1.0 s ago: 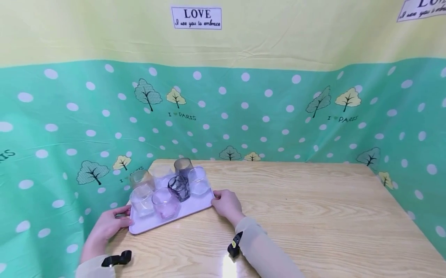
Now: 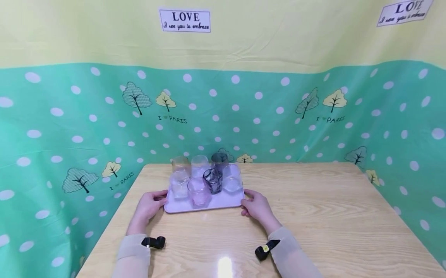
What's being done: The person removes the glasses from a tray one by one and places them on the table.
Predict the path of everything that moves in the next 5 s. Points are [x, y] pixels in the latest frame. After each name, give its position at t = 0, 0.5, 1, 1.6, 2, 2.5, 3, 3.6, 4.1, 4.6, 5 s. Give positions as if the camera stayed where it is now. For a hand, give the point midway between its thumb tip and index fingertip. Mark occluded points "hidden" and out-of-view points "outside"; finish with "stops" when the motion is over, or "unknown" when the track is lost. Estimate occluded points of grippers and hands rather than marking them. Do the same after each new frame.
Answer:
right hand: [241, 197] [242, 198] [241, 201] [241, 201] [240, 201] [241, 201] [240, 201] [240, 196] [242, 182] [231, 177] [232, 176]

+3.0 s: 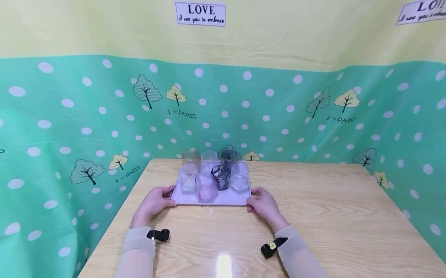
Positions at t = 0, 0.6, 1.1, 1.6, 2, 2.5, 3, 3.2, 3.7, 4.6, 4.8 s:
clear faceted glass: [240, 177] [240, 177] [240, 177] [240, 177] [240, 177] [241, 176] [247, 174] [257, 169] [266, 165] stops
right hand: [247, 199] [247, 194] [249, 180] [239, 174] [239, 173] [239, 174] [247, 169] [257, 165] [267, 162] stops

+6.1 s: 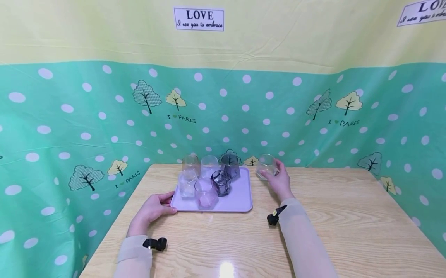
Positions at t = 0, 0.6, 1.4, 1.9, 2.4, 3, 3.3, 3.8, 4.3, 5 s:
right hand: [267, 165] [267, 164] [270, 171] [266, 173] [238, 167] [229, 161] stops

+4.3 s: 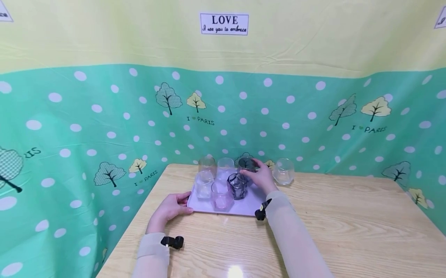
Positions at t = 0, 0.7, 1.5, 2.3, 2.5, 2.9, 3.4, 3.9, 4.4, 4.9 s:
smoky gray faceted glass: [247, 168] [250, 169] [254, 173] [255, 173] [258, 174] [269, 179] [286, 187] [306, 185] [310, 176] [310, 174]
right hand: [245, 165] [248, 165] [252, 168] [256, 169] [261, 170] [273, 174] [289, 182] [311, 179] [315, 169] [315, 167]

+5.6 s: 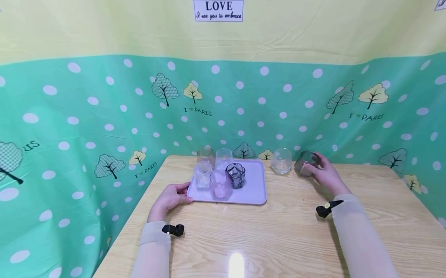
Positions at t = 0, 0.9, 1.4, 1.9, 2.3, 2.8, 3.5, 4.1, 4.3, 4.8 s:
right hand: [310, 158] [311, 157] [316, 161] [322, 166] [326, 165] [306, 170] [250, 181] [238, 174] stops

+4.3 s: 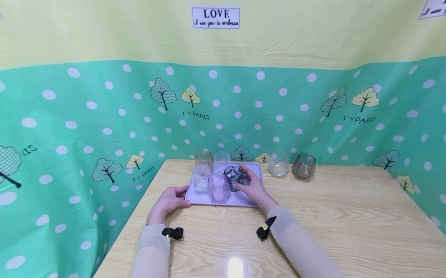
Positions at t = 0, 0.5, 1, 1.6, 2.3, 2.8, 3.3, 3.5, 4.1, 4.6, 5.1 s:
dark patterned glass: [233, 178] [235, 178] [234, 178] [234, 179] [235, 179] [235, 180] [236, 180] [236, 180] [237, 180] [250, 177] [281, 183]
right hand: [235, 175] [233, 174] [232, 176] [234, 178] [235, 181] [235, 182] [236, 179] [236, 180] [236, 180] [249, 177] [279, 181]

